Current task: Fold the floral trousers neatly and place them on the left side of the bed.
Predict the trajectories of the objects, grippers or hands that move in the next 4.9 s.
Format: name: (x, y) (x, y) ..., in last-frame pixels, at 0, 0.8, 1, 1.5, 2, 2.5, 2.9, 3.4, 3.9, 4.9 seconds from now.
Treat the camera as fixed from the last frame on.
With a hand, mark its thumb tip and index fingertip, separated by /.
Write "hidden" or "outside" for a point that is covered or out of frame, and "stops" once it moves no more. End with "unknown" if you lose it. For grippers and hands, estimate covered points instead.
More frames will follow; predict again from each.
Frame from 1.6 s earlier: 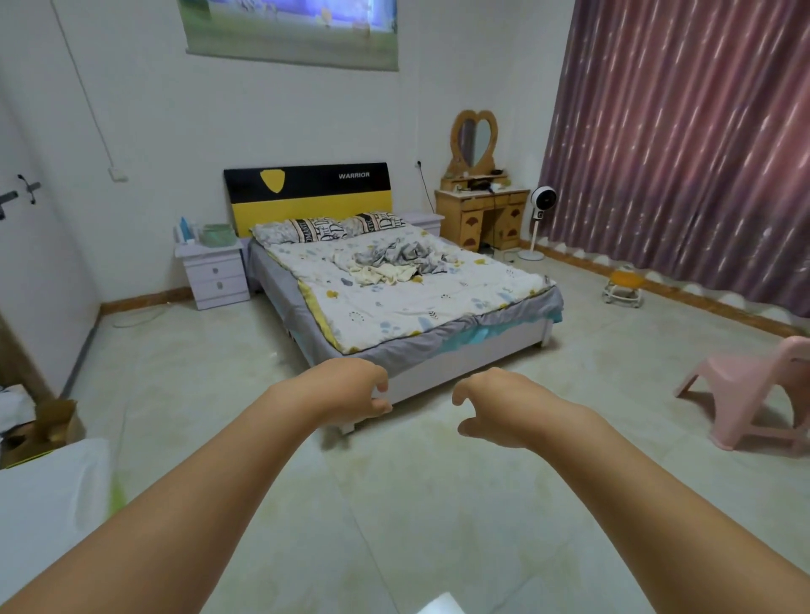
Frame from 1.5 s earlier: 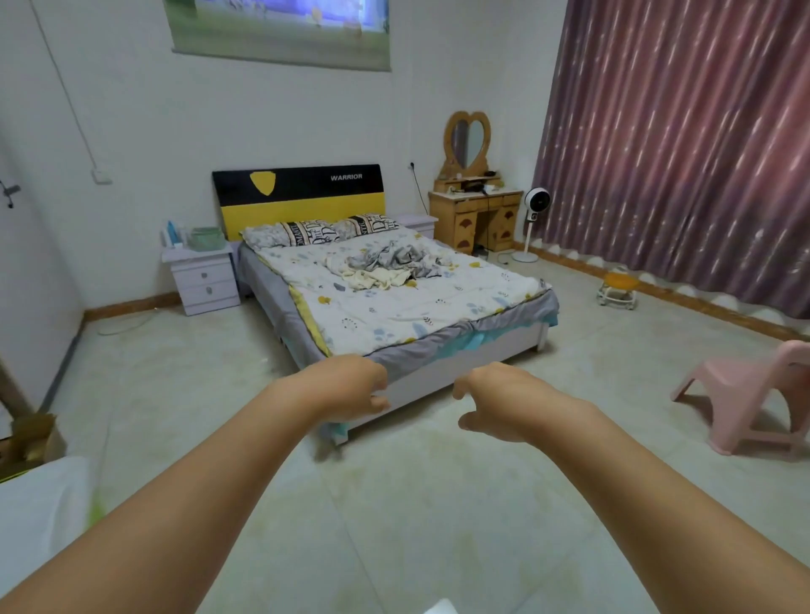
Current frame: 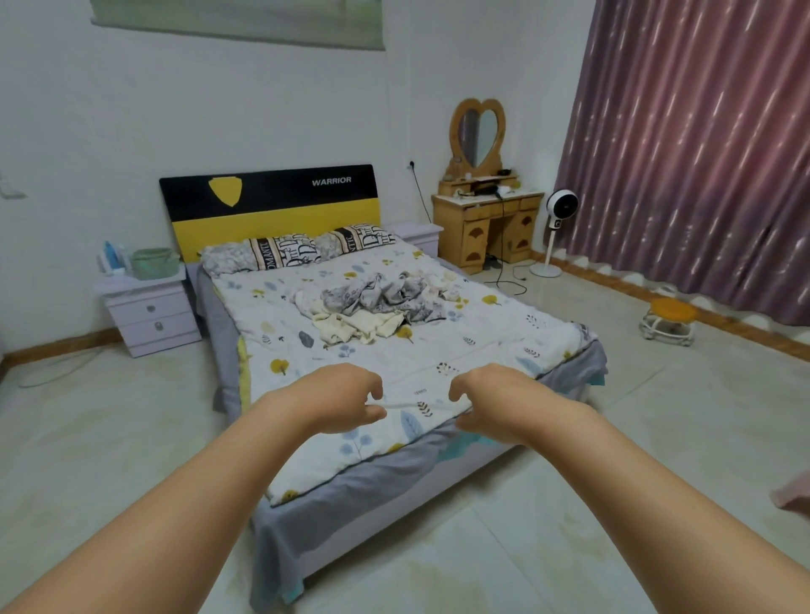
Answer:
left hand: (387, 402)/(382, 386) (447, 321)/(439, 317) (462, 312)/(454, 310) (454, 277)/(447, 277) (440, 270)/(433, 271) (430, 261)/(423, 263) (408, 263)/(403, 267) (389, 267)/(385, 269) (382, 268)/(373, 265) (395, 295)/(379, 281)
right hand: (457, 409)/(452, 388) (502, 296)/(493, 288) (511, 289)/(503, 284) (495, 269)/(487, 268) (473, 252)/(465, 252) (457, 243)/(451, 246) (437, 250)/(432, 253) (421, 265)/(419, 268) (414, 275)/(419, 275) (420, 287)/(426, 284)

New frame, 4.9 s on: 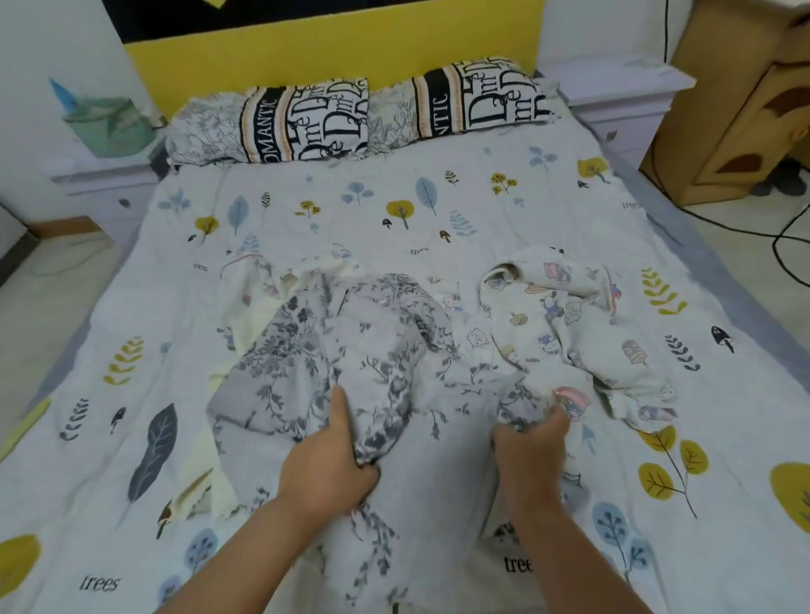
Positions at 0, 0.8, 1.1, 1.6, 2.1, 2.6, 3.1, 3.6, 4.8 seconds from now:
grey floral trousers: (386, 430) (401, 452) (398, 446) (356, 446) hidden hidden hidden hidden outside
left hand: (378, 455)/(338, 372) (371, 345)/(353, 336) (338, 322)/(325, 306) outside/(1, 128) unknown
right hand: (500, 430)/(539, 401) (513, 444)/(528, 440) (519, 422)/(543, 403) (653, 286)/(731, 222) unknown

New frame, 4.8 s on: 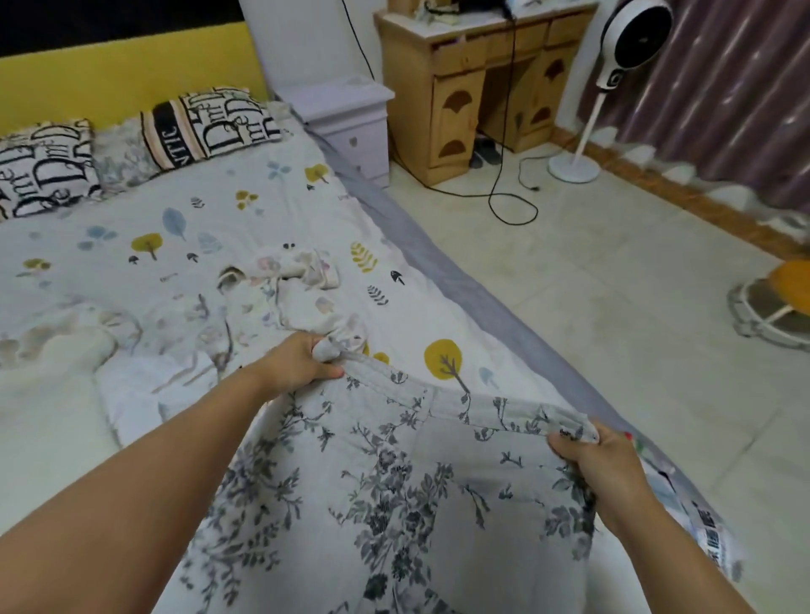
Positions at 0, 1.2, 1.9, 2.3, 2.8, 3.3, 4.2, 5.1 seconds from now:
grey floral trousers: (399, 506) (428, 512) (313, 602) outside outside outside outside outside
left hand: (342, 373)/(334, 374) (400, 401)/(389, 373) outside outside outside outside outside outside
right hand: (544, 436)/(545, 422) (486, 441)/(495, 413) (320, 578)/(312, 547) outside outside outside outside/(32, 613) outside

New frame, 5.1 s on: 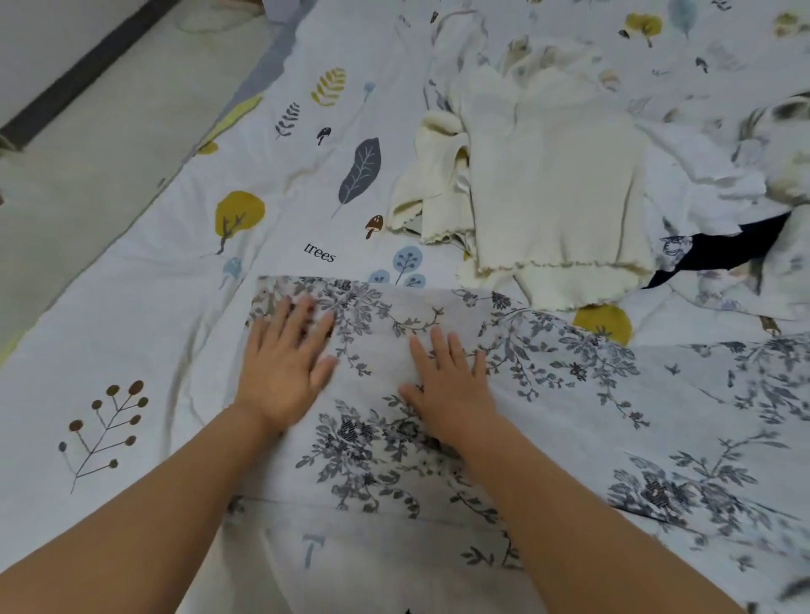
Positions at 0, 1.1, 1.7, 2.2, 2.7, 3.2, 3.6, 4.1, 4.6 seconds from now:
grey floral trousers: (607, 462) (752, 550) outside outside (695, 601) outside (609, 590) (621, 601) (627, 604)
left hand: (336, 352)/(322, 304) outside outside outside (302, 559)/(246, 548) outside (176, 561)/(153, 566) outside (378, 613)/(391, 557)
right hand: (403, 378)/(414, 330) outside outside outside (641, 589)/(654, 516) (532, 548)/(556, 561) (468, 522)/(497, 460) (494, 587)/(508, 519) outside/(546, 557)

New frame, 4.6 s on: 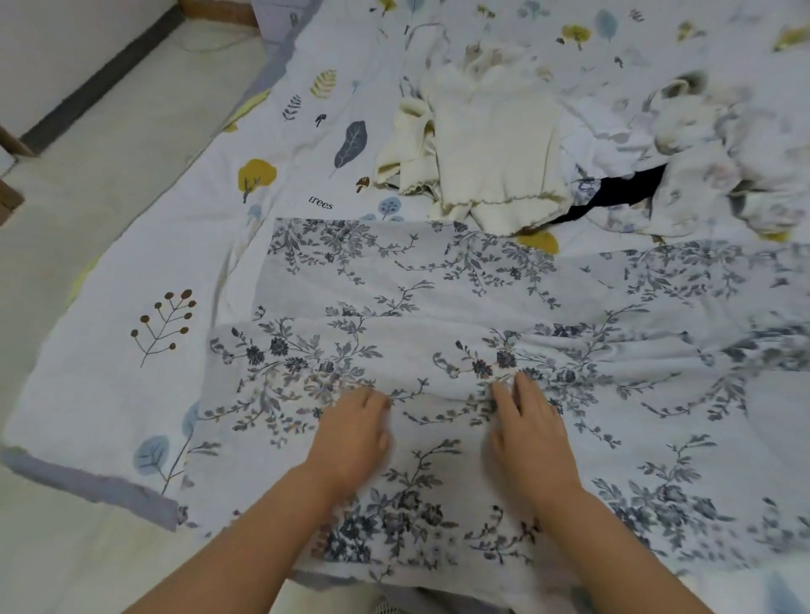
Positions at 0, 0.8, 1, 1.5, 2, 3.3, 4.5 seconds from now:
grey floral trousers: (544, 386) (541, 370) (537, 377) (567, 383) (583, 382) (620, 311) (651, 312)
left hand: (380, 411)/(388, 383) (647, 613)/(623, 547) (628, 612)/(618, 520) (622, 509)/(626, 501) (640, 497)/(643, 508) (567, 236)/(564, 249) (720, 238)/(717, 245)
right hand: (498, 421)/(495, 375) outside/(786, 497) outside outside outside outside outside

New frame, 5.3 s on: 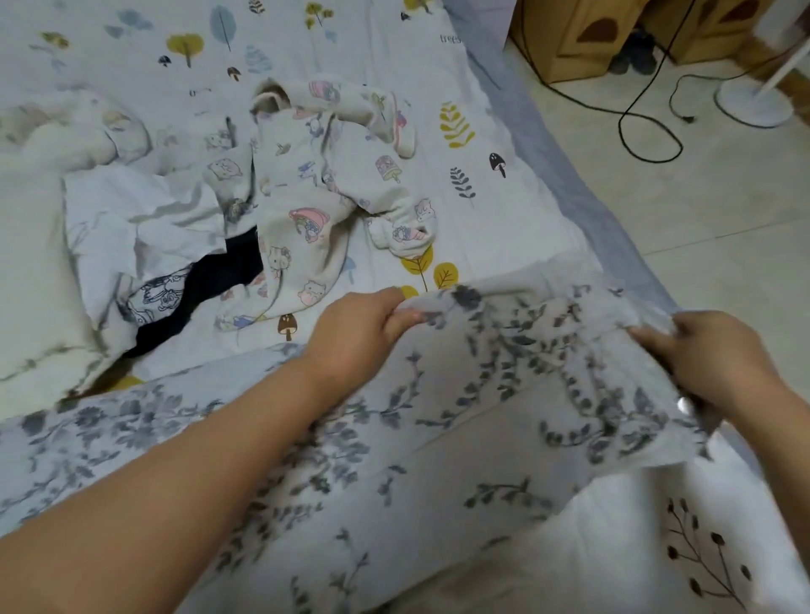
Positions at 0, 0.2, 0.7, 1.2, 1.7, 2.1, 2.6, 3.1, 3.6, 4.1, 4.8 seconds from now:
grey floral trousers: (310, 475) (318, 474) (297, 475) (316, 473) (302, 464) (295, 472) (259, 499) (166, 521) (40, 568) (46, 562) outside
left hand: (426, 305)/(392, 318) (397, 360)/(372, 348) (289, 384)/(260, 366) (77, 496)/(62, 494) outside outside outside outside outside outside outside
right hand: (625, 323)/(670, 358) (635, 336)/(669, 368) (597, 328)/(615, 296) (360, 343)/(377, 345) (277, 391)/(298, 336) (275, 434)/(303, 389) (281, 537)/(257, 511) (71, 594)/(46, 585) (31, 432)/(61, 420) outside/(19, 421) outside

